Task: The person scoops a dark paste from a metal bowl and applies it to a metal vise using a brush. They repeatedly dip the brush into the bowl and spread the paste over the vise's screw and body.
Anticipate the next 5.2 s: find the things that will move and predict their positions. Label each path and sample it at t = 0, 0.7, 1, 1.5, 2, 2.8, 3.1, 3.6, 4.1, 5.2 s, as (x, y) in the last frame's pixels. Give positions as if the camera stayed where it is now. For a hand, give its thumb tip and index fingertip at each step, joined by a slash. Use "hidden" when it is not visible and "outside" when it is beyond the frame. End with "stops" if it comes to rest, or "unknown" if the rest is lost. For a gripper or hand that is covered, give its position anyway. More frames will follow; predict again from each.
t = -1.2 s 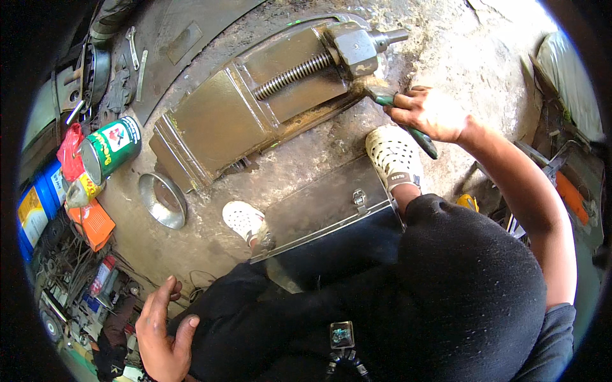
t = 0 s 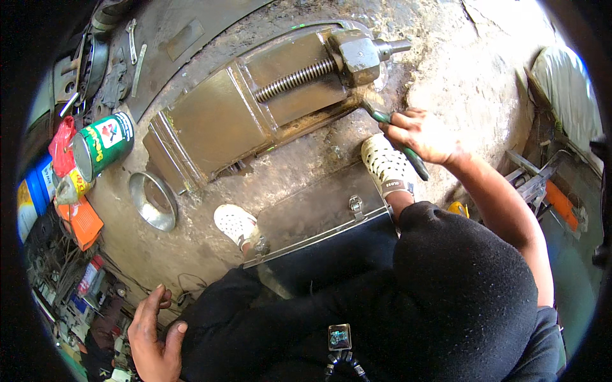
green-handled paintbrush: (392, 130) (336, 113) (354, 121) (420, 120) (418, 100) (416, 100) (414, 101) (414, 101) (395, 14) (439, 88)
left hand: (177, 329)/(158, 287) (188, 331)/(164, 288) (185, 331)/(163, 290) (182, 330)/(160, 290) (178, 319)/(160, 277) (183, 310)/(167, 266) (181, 307)/(167, 267) (179, 303)/(166, 267) (181, 304)/(168, 267) (181, 312)/(166, 276)
right hand: (394, 141)/(385, 129) (340, 117)/(342, 111) (358, 125)/(355, 115) (405, 113)/(405, 102) (404, 96)/(405, 88) (407, 105)/(407, 96) (406, 108)/(405, 98) (405, 103)/(404, 93) (388, 16)/(395, 24) (422, 74)/(423, 70)

